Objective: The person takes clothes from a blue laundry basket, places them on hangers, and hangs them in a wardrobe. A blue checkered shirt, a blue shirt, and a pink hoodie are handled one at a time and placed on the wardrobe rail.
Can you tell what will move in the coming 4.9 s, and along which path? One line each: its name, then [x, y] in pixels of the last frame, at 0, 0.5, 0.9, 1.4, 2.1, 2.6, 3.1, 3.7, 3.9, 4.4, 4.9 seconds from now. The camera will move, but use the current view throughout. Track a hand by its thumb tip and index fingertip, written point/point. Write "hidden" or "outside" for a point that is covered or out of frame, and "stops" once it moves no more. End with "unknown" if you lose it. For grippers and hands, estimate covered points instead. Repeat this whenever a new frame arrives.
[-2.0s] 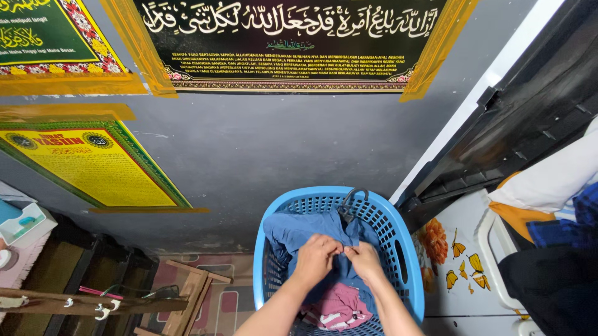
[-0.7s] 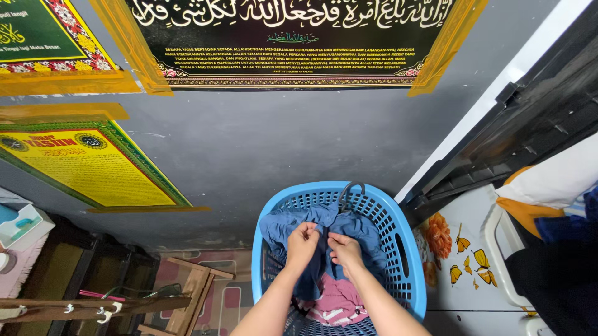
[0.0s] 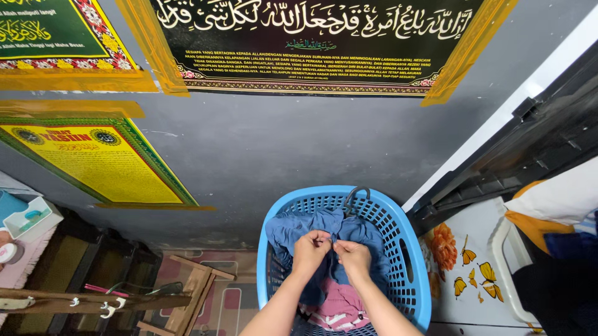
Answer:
left hand: [329, 241]/[327, 236] [338, 244]/[339, 239] [339, 246]/[341, 241] [344, 250]/[342, 243] [346, 252]/[346, 246] [349, 259]/[340, 249] [346, 251]/[345, 255] [329, 248]/[329, 244] [326, 250]/[330, 242] [332, 256]/[332, 250] [345, 255]/[345, 247]
right hand: [336, 245]/[336, 242] [345, 245]/[344, 242] [347, 244]/[345, 242] [348, 244]/[346, 241] [349, 245]/[346, 244] [358, 242]/[357, 246] [352, 256]/[349, 252] [340, 268]/[340, 261] [333, 263]/[338, 261] [347, 253]/[353, 252] [352, 258]/[350, 251]

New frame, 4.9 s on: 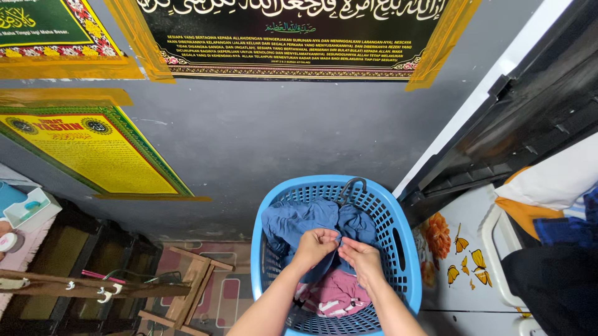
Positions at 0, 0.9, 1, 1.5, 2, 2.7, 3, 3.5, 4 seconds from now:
left hand: [336, 243]/[336, 236] [337, 244]/[336, 234] [338, 245]/[336, 237] [343, 244]/[341, 241] [338, 241]/[330, 231] [322, 223]/[323, 212] [318, 232]/[321, 211] [313, 232]/[308, 229] [329, 243]/[335, 233]
right hand: [344, 246]/[343, 240] [342, 245]/[351, 228] [343, 244]/[351, 227] [349, 242]/[360, 235] [350, 228]/[362, 219] [339, 255]/[340, 246] [331, 245]/[332, 240] [346, 242]/[346, 242] [345, 241]/[339, 241]

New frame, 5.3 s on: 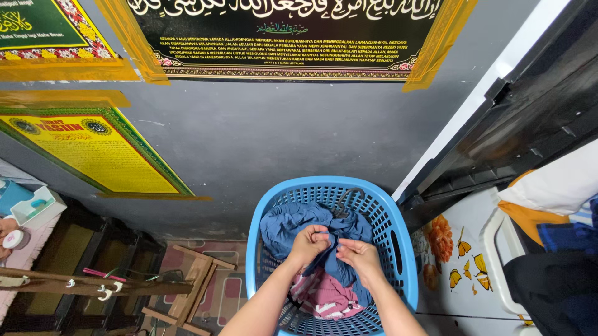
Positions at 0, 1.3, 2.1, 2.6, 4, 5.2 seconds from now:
left hand: [327, 244]/[326, 231] [332, 244]/[325, 225] [335, 247]/[332, 231] [320, 244]/[332, 239] [304, 237]/[312, 225] [312, 234]/[305, 232]
right hand: [341, 247]/[339, 240] [339, 244]/[337, 238] [339, 243]/[341, 239] [336, 249]/[340, 242] [341, 244]/[353, 243] [338, 250]/[341, 245]

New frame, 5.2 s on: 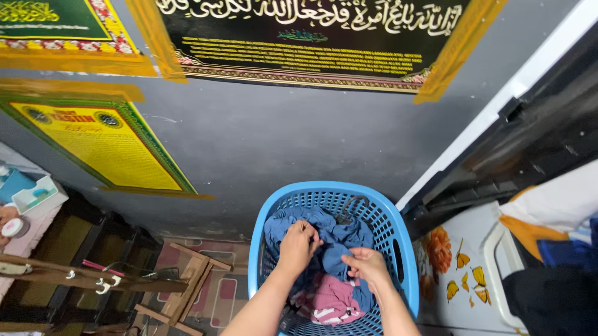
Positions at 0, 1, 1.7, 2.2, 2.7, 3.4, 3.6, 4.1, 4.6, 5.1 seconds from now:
left hand: [321, 241]/[315, 238] [331, 256]/[331, 252] [338, 255]/[341, 246] [337, 251]/[334, 246] [341, 251]/[341, 244] [344, 268]/[336, 249] [338, 259]/[334, 252] [327, 292]/[342, 284] [334, 255]/[333, 245] [325, 236]/[325, 231]
right hand: [344, 258]/[347, 254] [349, 253]/[348, 245] [346, 252]/[351, 234] [343, 251]/[351, 230] [349, 246]/[361, 235] [358, 243]/[365, 235] [357, 245]/[360, 235] [355, 283]/[359, 268] [366, 233]/[365, 223] [349, 275]/[355, 271]

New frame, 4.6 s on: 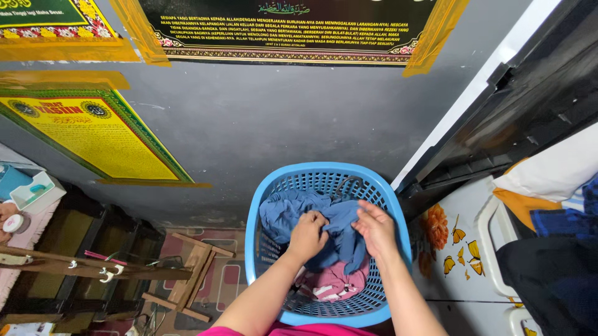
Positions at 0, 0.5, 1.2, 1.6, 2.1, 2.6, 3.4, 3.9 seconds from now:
left hand: [327, 235]/[326, 225] [318, 217]/[317, 213] [321, 223]/[321, 221] [331, 228]/[331, 227] stops
right hand: [357, 212]/[356, 203] [343, 255]/[349, 250] [338, 235]/[342, 232] [341, 232]/[338, 231] [338, 229]/[337, 229] [339, 229]/[337, 228] stops

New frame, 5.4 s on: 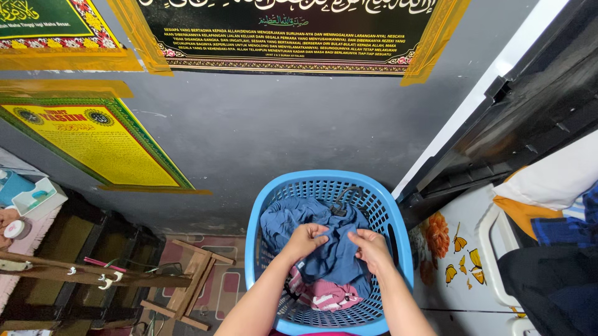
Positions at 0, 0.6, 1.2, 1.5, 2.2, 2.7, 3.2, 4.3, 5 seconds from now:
blue button-up shirt: [324, 241] [323, 244] [323, 253] [329, 256] [333, 245] [341, 245] [340, 251] [349, 214] [507, 323]
dark plastic hanger: [339, 209] [339, 209] [343, 224] [341, 219] [333, 186] [347, 204] [356, 186] [346, 124] outside
left hand: [325, 238]/[328, 230] [320, 232]/[321, 225] [310, 215]/[298, 215] [321, 218]/[303, 220] [298, 217]/[290, 202] [305, 213]/[305, 204] [313, 198]/[316, 188] [279, 164]/[274, 152] outside/[567, 326]
right hand: [350, 234]/[349, 232] [342, 240]/[347, 228] [354, 232]/[346, 222] [354, 234]/[351, 216] [384, 210]/[378, 199] [398, 200]/[390, 191] [387, 193]/[393, 184] [466, 159]/[478, 149] outside

